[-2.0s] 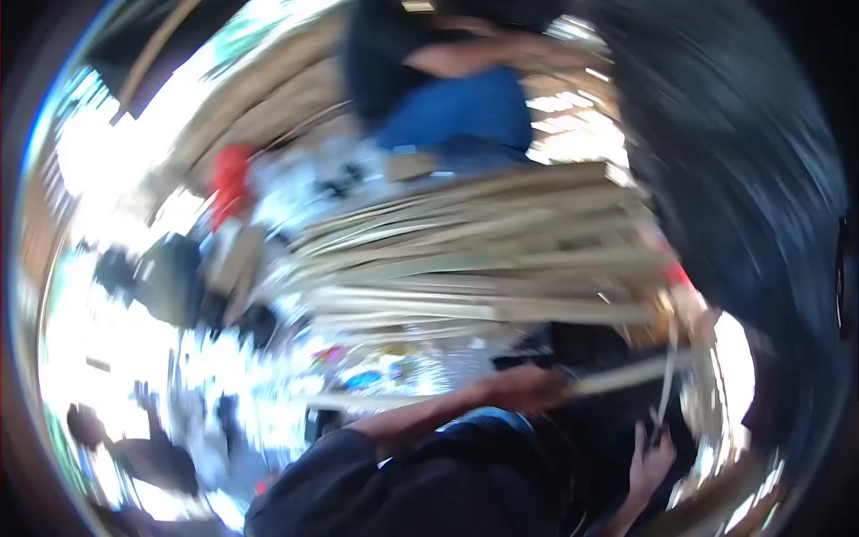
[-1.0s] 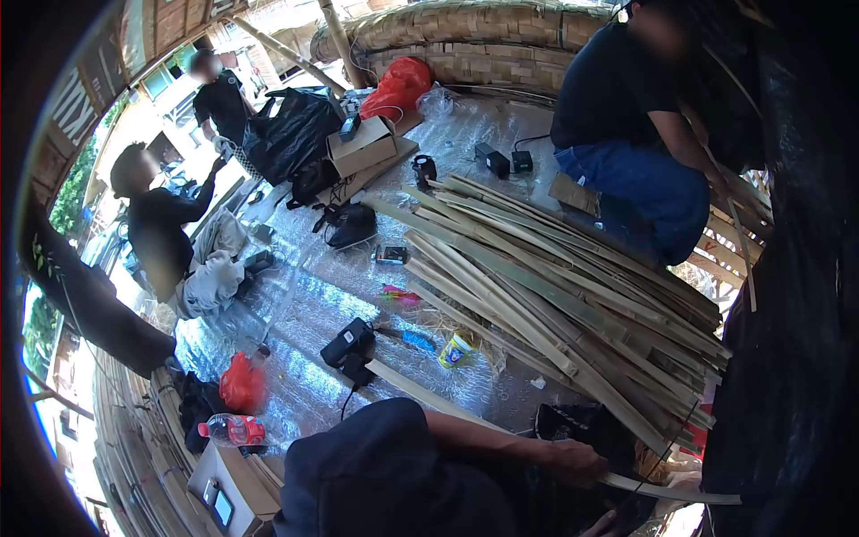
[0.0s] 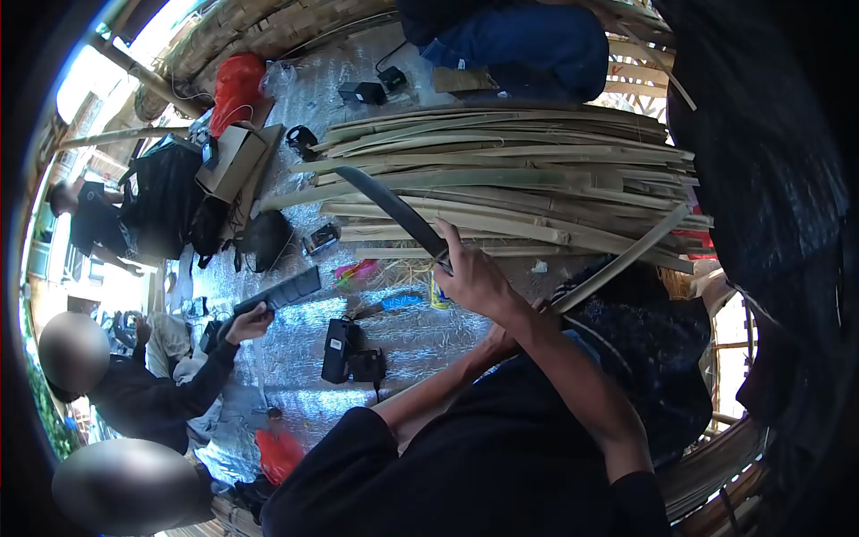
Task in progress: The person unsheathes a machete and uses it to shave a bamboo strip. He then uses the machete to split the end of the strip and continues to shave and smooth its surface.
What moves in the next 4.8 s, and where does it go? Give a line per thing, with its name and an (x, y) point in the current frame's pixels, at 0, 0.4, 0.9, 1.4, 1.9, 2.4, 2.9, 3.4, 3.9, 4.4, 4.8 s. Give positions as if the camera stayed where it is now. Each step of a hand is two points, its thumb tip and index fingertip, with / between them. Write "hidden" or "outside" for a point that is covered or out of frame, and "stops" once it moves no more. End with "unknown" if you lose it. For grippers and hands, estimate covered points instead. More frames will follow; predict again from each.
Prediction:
long pale bamboo strip: (561, 306) (526, 303) (425, 261) (522, 296) (512, 291) (545, 296) (693, 264) stops
slim dark knife: (405, 220) (351, 224) (319, 233) (309, 239) (309, 239) (309, 239) hidden hidden hidden hidden hidden
machete with curved black handle: (258, 305) (258, 305) (258, 305) (258, 305) (258, 305) (370, 277) (608, 277) (717, 315) (713, 278) (666, 213) (676, 218)
black banded machete sheath: (279, 294) (279, 294) (279, 294) (279, 294) (369, 280) (397, 275) (619, 305) (706, 322) (695, 277) (656, 169) (666, 175)
left hand: (546, 326)/(543, 315) (546, 311)/(542, 301) (344, 258)/(342, 251) (532, 303)/(533, 293) (337, 246)/(347, 233) (551, 315)/(549, 300) (523, 298)/(522, 284) (654, 297)/(643, 330) (663, 300)/(655, 320) (612, 176)/(615, 181) (627, 181)/(631, 186)
right hand: (439, 266)/(446, 217) (394, 237)/(377, 207) (348, 229)/(343, 221) (364, 275)/(360, 250) (354, 282)/(353, 272) (418, 293)/(414, 274) (625, 351)/(639, 327) (675, 341)/(693, 335) (658, 298)/(670, 278) (595, 305)/(624, 277) (598, 296)/(618, 305)

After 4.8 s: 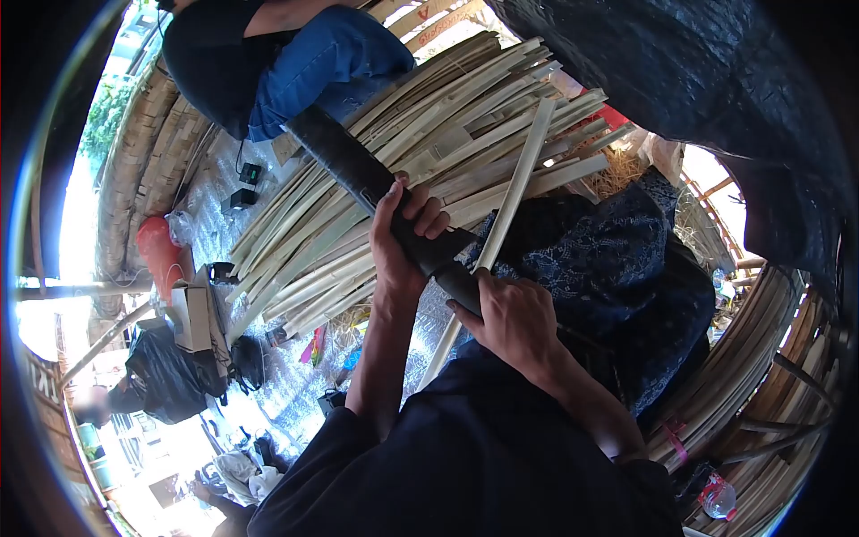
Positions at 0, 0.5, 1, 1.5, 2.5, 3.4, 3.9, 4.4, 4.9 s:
long pale bamboo strip: (493, 246) (493, 246) (493, 246) (493, 246) (493, 246) (476, 286) (501, 262) (644, 282) (732, 339)
machete with curved black handle: (409, 228) (416, 251) (454, 291) (660, 151) (690, 183) (649, 189) (697, 137) (733, 212) (774, 319)
black banded machete sheath: (373, 185) (347, 187) (241, 234) (285, 222) (353, 217) (350, 225) stops
left hand: (395, 186)/(406, 184) (349, 173)/(362, 171) (243, 219)/(250, 218) (300, 212)/(307, 212) (369, 244)/(320, 227) (484, 282)/(466, 261) (489, 256)/(485, 238) (620, 263)/(621, 229) (674, 335)/(689, 308)
right hand: (452, 304)/(485, 296) (476, 319)/(501, 310) (533, 361)/(556, 352) (594, 264)/(598, 275) (650, 259)/(654, 282) (619, 261)/(618, 275) (635, 239)/(642, 259) (665, 270)/(669, 278) (713, 329)/(707, 321)

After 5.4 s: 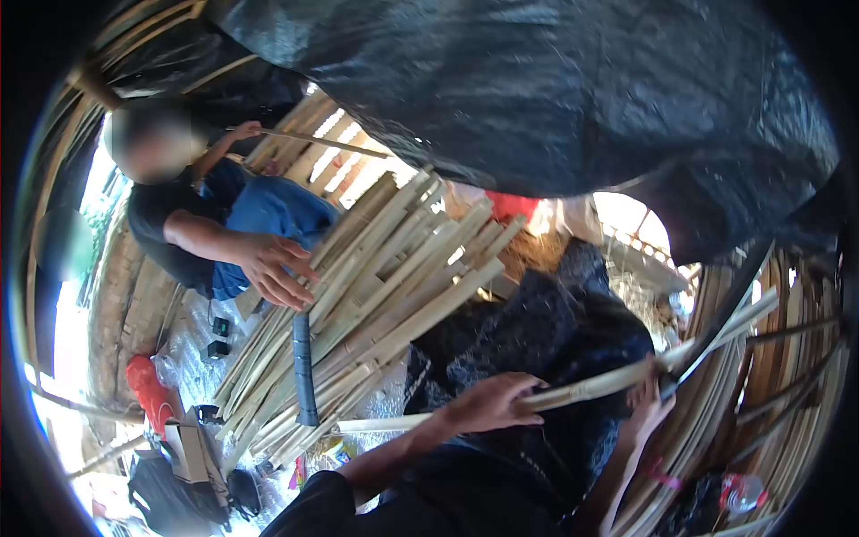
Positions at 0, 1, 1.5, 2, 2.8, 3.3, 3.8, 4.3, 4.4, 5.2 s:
long pale bamboo strip: (557, 399) (545, 333) (533, 335) (513, 360) (498, 346) (475, 370) (492, 351) (488, 360) (489, 357) (482, 365)
machete with curved black handle: (711, 329) (546, 312) (511, 333) (499, 374) (495, 356) (558, 275) (569, 254) (363, 266) (351, 274) (323, 309)
left hand: (539, 419)/(545, 381) (507, 371)/(494, 371) (493, 375)/(479, 391) (468, 410)/(459, 421) (451, 407)/(441, 419) (403, 454)/(389, 464) (415, 437)/(403, 445) (463, 409)/(446, 396) (464, 409)/(446, 394) (459, 411)/(456, 395)
right hand: (651, 365)/(649, 357) (567, 371)/(589, 369) (540, 375)/(570, 372) (528, 397)/(561, 388) (528, 385)/(561, 375) (583, 305)/(606, 306) (589, 291)/(614, 285) (398, 310)/(422, 296) (387, 317)/(406, 302) (373, 359)/(386, 291)

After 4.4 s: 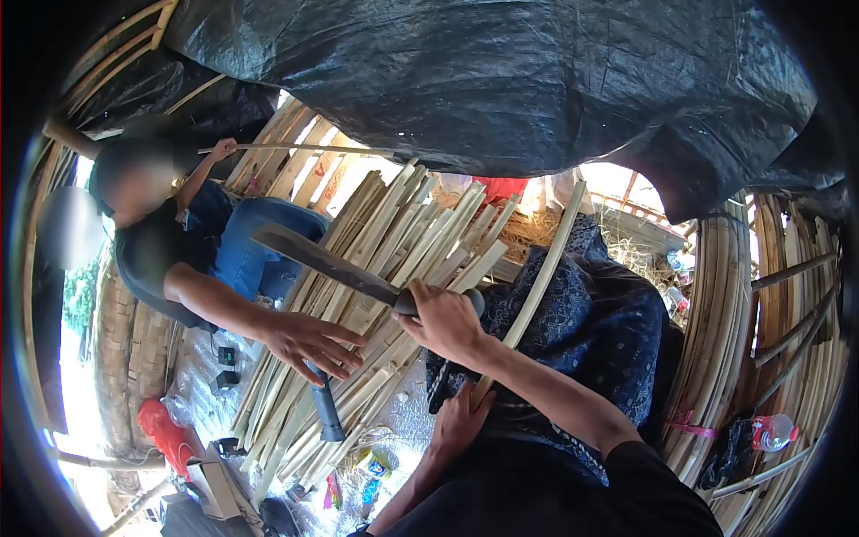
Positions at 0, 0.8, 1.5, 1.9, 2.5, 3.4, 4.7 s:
long pale bamboo strip: (513, 338) (508, 347) (496, 354) (491, 354) (543, 339) stops
machete with curved black handle: (356, 278) (330, 320) (260, 147) stops
left hand: (492, 396)/(471, 384) (487, 399)/(481, 383) (489, 386)/(474, 385) (500, 363)/(481, 359) (556, 357)/(530, 340) stops
right hand: (401, 315)/(418, 297) (393, 361)/(397, 289) (498, 283)/(519, 236) (643, 274)/(662, 253) (647, 280)/(649, 267) (644, 278)/(643, 270) (643, 278)/(641, 271)

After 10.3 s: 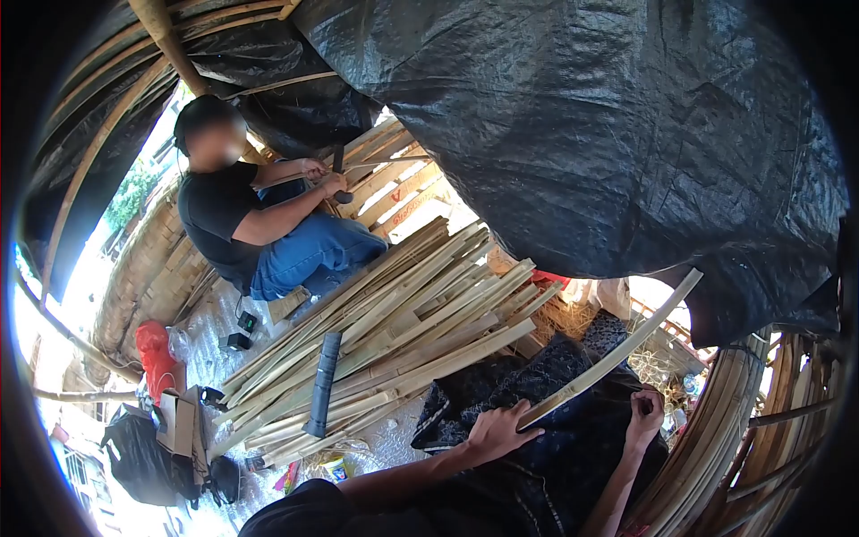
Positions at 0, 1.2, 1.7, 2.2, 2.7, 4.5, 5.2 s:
long pale bamboo strip: (534, 415) (534, 413) (534, 412) (534, 413) (535, 414) (545, 409) (575, 384)
machete with curved black handle: (338, 165) (338, 165) (338, 165) (338, 165) (338, 165) (368, 323) (405, 311)
right hand: (633, 397)/(638, 395) (634, 398)/(638, 395) (635, 397)/(639, 394) (635, 397)/(639, 394) (635, 396)/(639, 395) (391, 325)/(389, 321) (421, 309)/(423, 309)

